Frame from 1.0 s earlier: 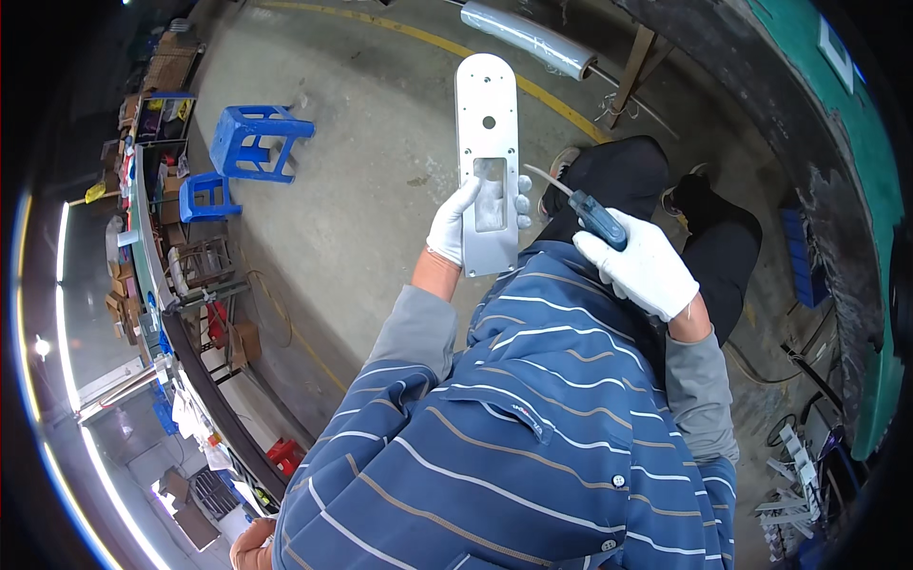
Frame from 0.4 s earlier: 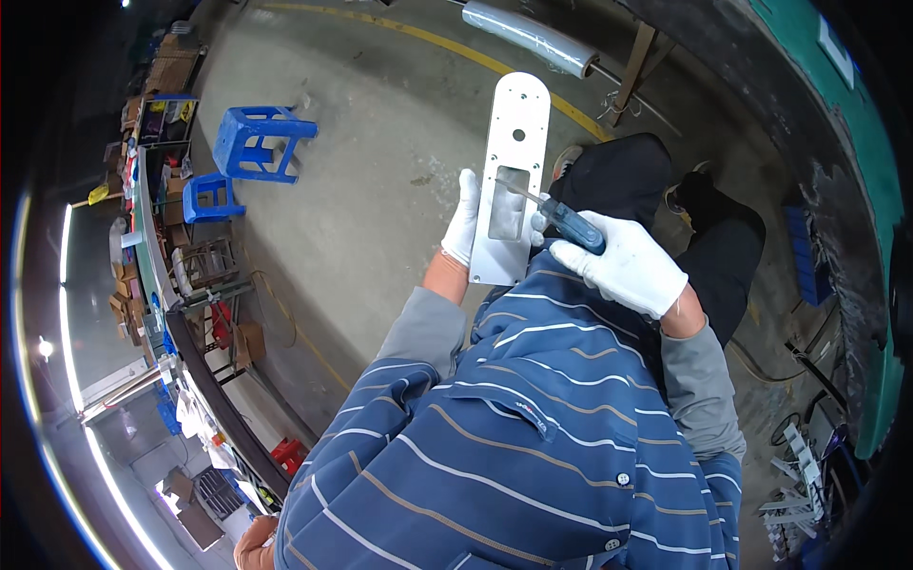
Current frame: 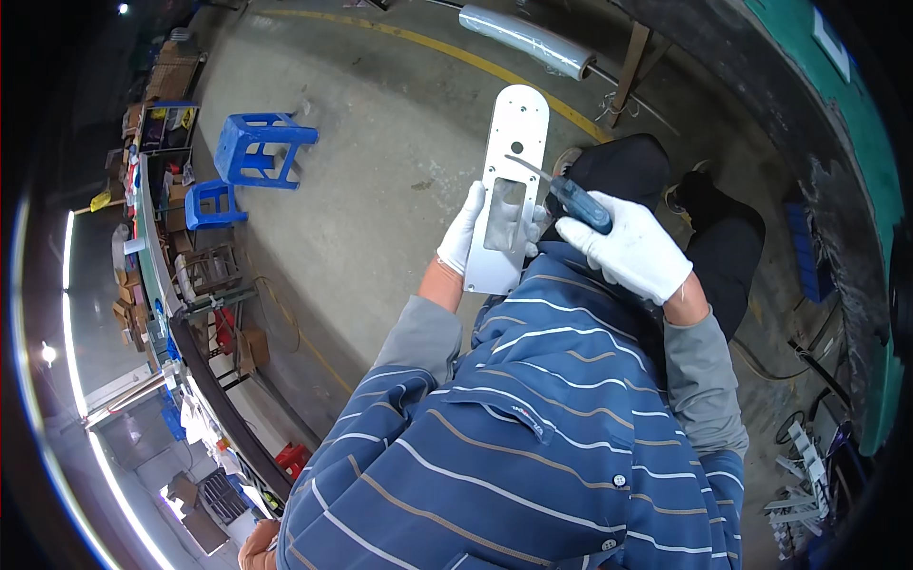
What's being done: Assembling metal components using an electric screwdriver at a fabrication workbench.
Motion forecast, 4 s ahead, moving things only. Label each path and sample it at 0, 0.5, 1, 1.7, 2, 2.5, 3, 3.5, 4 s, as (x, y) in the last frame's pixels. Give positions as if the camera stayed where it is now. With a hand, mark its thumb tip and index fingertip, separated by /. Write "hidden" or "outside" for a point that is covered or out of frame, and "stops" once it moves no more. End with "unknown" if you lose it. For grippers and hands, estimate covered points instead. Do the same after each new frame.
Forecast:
silver metal plate with rounded end and rectangular cutout: (508, 188) (504, 196) (502, 199) (502, 203) (500, 203) (507, 185) (548, 187) (547, 200) (492, 191)
blue-handled deburring tool with curved blade: (568, 195) (571, 171) (585, 155) (585, 139) (588, 159) (616, 203) (675, 237) (654, 209) (600, 197)
left hand: (474, 179)/(525, 178) (485, 197)/(525, 188) (486, 204)/(525, 197) (492, 205)/(536, 212) (483, 202)/(530, 209) (500, 193)/(516, 187) (550, 217)/(519, 170) (551, 207)/(550, 196) (494, 225)/(506, 164)
right hand: (562, 227)/(572, 225) (567, 196)/(581, 217) (579, 174)/(588, 196) (579, 167)/(584, 176) (582, 179)/(589, 190) (610, 232)/(609, 240) (669, 259)/(664, 255) (646, 239)/(645, 233) (603, 220)/(607, 233)

